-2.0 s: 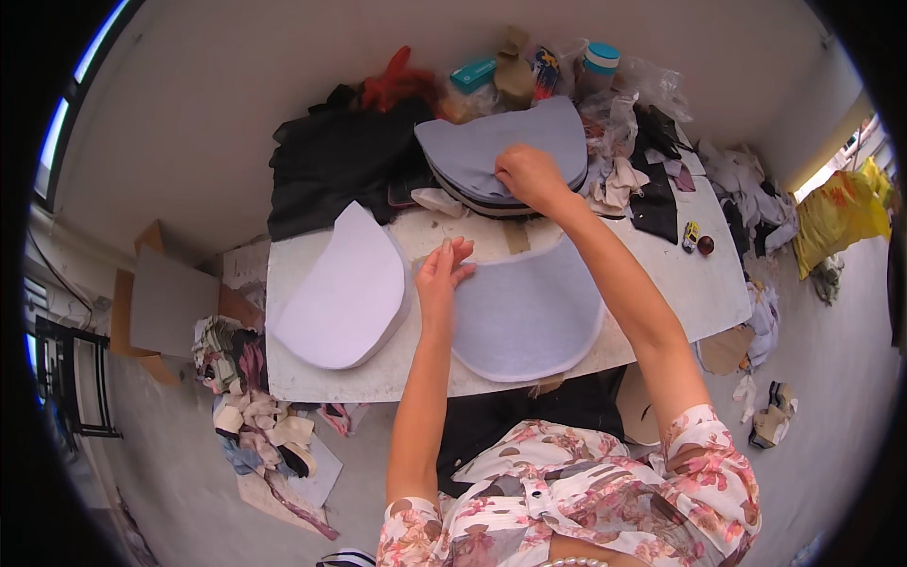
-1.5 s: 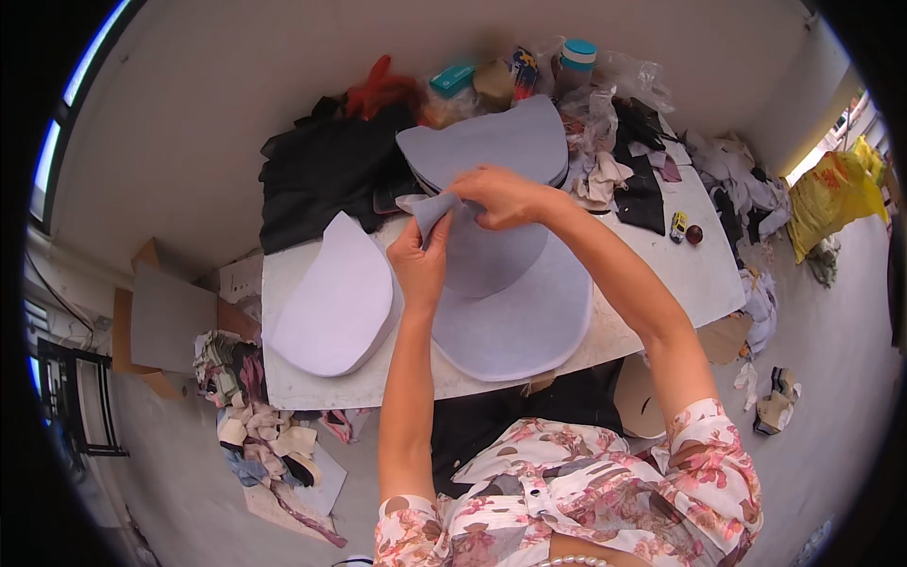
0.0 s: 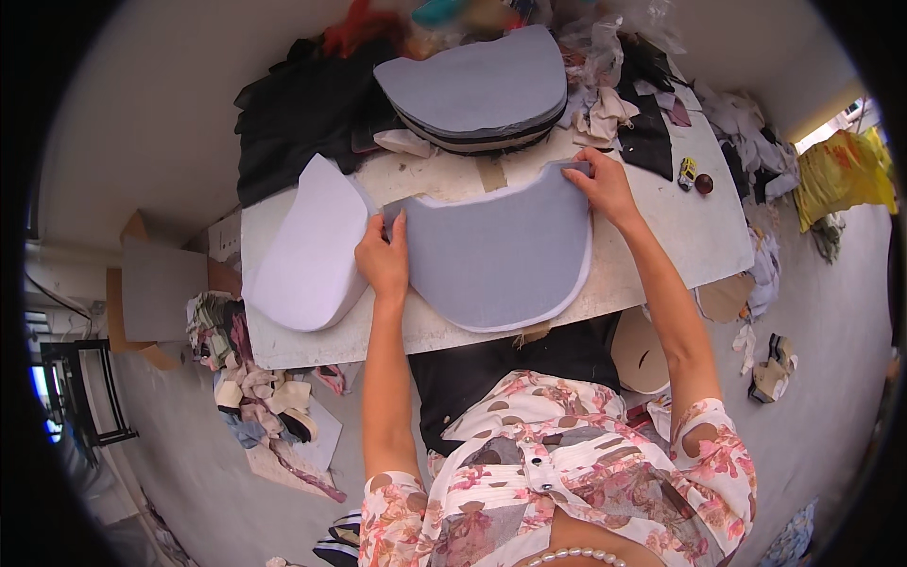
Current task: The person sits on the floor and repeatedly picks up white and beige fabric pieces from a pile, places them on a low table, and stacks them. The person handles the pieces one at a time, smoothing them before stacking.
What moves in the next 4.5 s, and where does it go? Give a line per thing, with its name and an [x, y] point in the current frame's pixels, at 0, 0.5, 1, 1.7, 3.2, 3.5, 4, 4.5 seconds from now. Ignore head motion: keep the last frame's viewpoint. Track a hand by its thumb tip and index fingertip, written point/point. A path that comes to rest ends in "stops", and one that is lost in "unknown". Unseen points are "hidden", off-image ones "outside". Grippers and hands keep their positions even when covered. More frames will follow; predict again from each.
left hand: [402, 212]/[389, 223] [402, 212]/[387, 220] [401, 213]/[383, 218] [403, 212]/[384, 217] [474, 247]/[443, 207] [474, 244]/[441, 205] [280, 338]/[279, 323] [300, 294]/[275, 285]
right hand: [565, 172]/[575, 167] [568, 170]/[580, 156] [589, 266]/[586, 264] [594, 270]/[590, 265] [522, 242]/[522, 190] [537, 210]/[542, 171] [314, 289]/[317, 279] [323, 244]/[328, 249]

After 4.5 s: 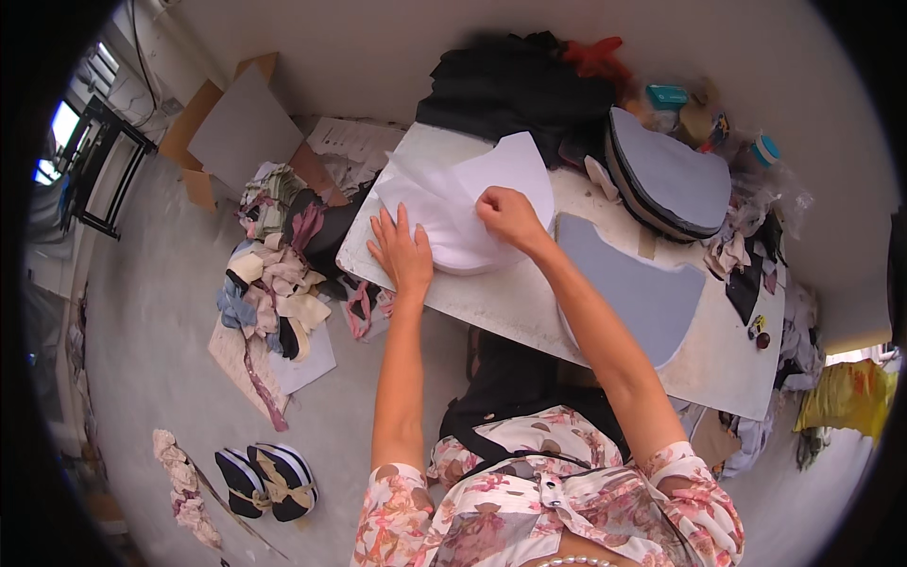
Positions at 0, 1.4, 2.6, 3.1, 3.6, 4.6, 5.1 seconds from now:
thin white curved fabric piece: [465, 203] [604, 343] [623, 309] [610, 305] [621, 297] stops
left hand: [419, 229]/[400, 205] [536, 299]/[527, 295] [576, 256]/[568, 222] [583, 280]/[580, 239] [518, 291]/[508, 258] [492, 310]/[489, 288] [472, 310]/[472, 294]
right hand: [486, 205]/[484, 211] [686, 352]/[699, 340] [681, 291]/[706, 271] [645, 299]/[666, 270] [797, 238]/[796, 236] [746, 170]/[744, 172] [746, 160]/[747, 163]

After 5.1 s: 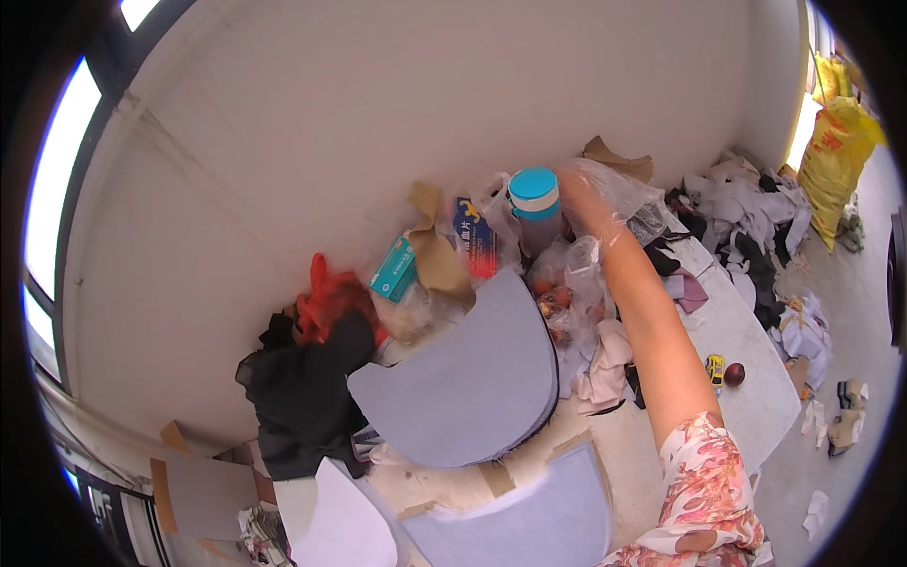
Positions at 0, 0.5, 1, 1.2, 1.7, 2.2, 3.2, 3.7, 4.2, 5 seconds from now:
red-orange fruit: hidden [674, 238] hidden hidden hidden hidden outside outside hidden hidden
left hand: outside outside/[426, 565] [438, 562]/[427, 558] outside outside outside [444, 565]/[427, 558] [498, 532]/[474, 519] [537, 516]/[519, 498] [532, 549]/[514, 533]
right hand: [546, 188]/[552, 188] [699, 248]/[681, 221] unknown

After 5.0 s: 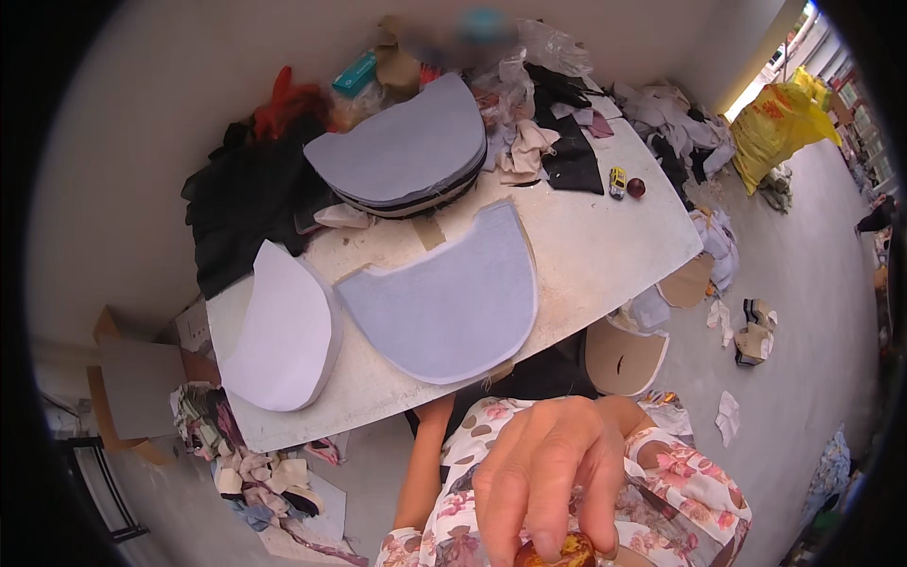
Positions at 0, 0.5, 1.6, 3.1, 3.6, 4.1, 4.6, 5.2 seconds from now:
red-orange fruit: [556, 551] hidden hidden outside stops
grey curved fabric piece: [404, 146] [404, 146] [398, 145] [381, 229] [428, 327] [448, 310] stops
left hand: [455, 376]/[436, 357] [458, 380]/[440, 363] [430, 404]/[433, 397] [268, 258]/[268, 242] [295, 334]/[293, 317] [356, 292]/[355, 296] [350, 292]/[343, 298] [407, 310]/[381, 278]
right hand: [616, 547]/[546, 553] [576, 564]/outside [392, 173]/[392, 168] [509, 127]/[491, 117] [555, 225]/[540, 211] [519, 231]/[524, 231] [508, 228]/[519, 223] [478, 275]/[473, 230]

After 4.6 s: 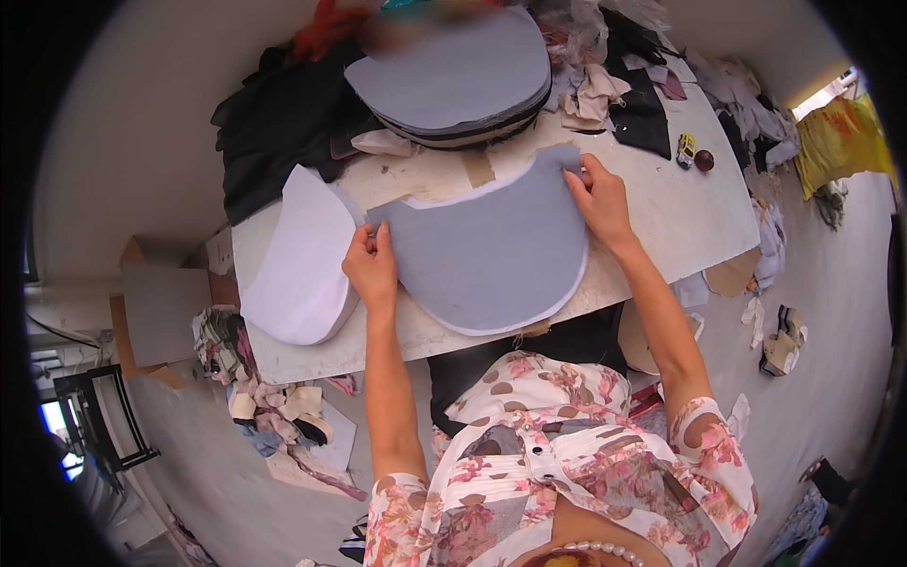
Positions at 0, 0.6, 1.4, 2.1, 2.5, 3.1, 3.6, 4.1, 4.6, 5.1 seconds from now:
red-orange fruit: [564, 560] [564, 560] outside [394, 345] [403, 345] [399, 340] [394, 346] stops
thin white curved fabric piece: [300, 262] [300, 262] [300, 262] [300, 262] [300, 262] [300, 262] [300, 262] [293, 274] [274, 240] [355, 285]
left hand: [384, 224]/[376, 230] [443, 249]/[420, 212] outside [377, 362]/[375, 339] [384, 360]/[388, 337] [390, 364]/[386, 352] [291, 357]/[292, 353] [284, 318]/[268, 313] [287, 320]/[260, 320] [338, 294]/[330, 268]
right hand: [564, 177]/[576, 173] [525, 222]/[526, 173] [557, 235]/[555, 206] [441, 349]/[424, 320] [410, 360]/[381, 333] [417, 347]/[385, 331] [316, 316]/[318, 308] [314, 298]/[319, 295] [289, 129]/[288, 142] [416, 328]/[409, 324]

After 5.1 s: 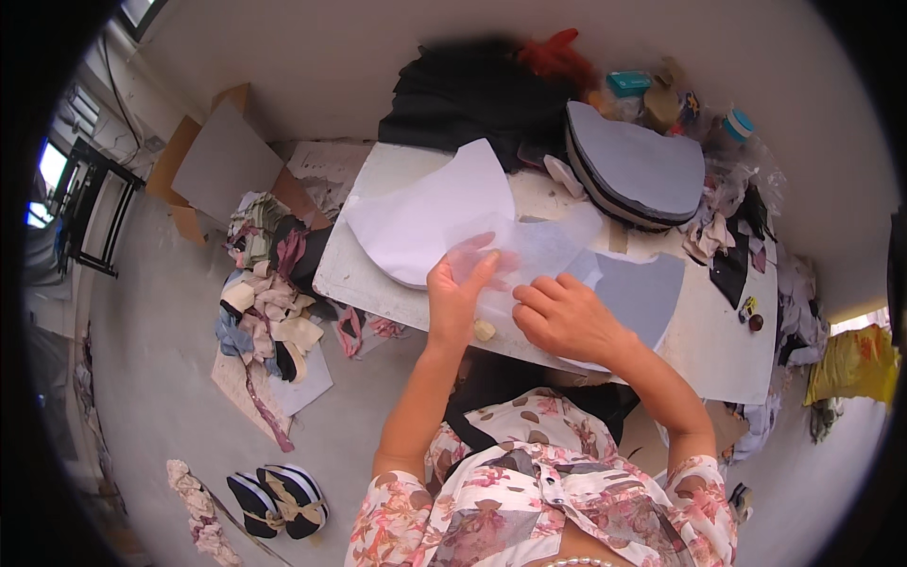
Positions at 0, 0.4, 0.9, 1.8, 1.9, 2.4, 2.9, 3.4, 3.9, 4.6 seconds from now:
thin white curved fabric piece: [522, 258] [520, 304] [545, 351] [586, 314] [588, 309] [588, 303] [598, 301] stops
grey curved fabric piece: [638, 163] [638, 163] [638, 163] [638, 163] [638, 163] [638, 163] [638, 163] [638, 163] [637, 158] [612, 217]
left hand: [495, 256]/[489, 233] [497, 317]/[482, 303] [538, 339]/[535, 317] [526, 260]/[525, 265] [528, 256]/[525, 263] [522, 242]/[512, 245] [537, 244]/[518, 211] [566, 293]/[554, 247] [558, 198]/[562, 204] [583, 178]/[588, 159]
right hand: [530, 323]/[533, 315] [602, 315]/[585, 289] [596, 390]/[576, 355] [663, 307]/[669, 298] [665, 304]/[669, 294] [659, 296]/[674, 275] [657, 290]/[689, 259] [631, 289]/[650, 255] [617, 177]/[620, 178] [659, 211]/[656, 196]

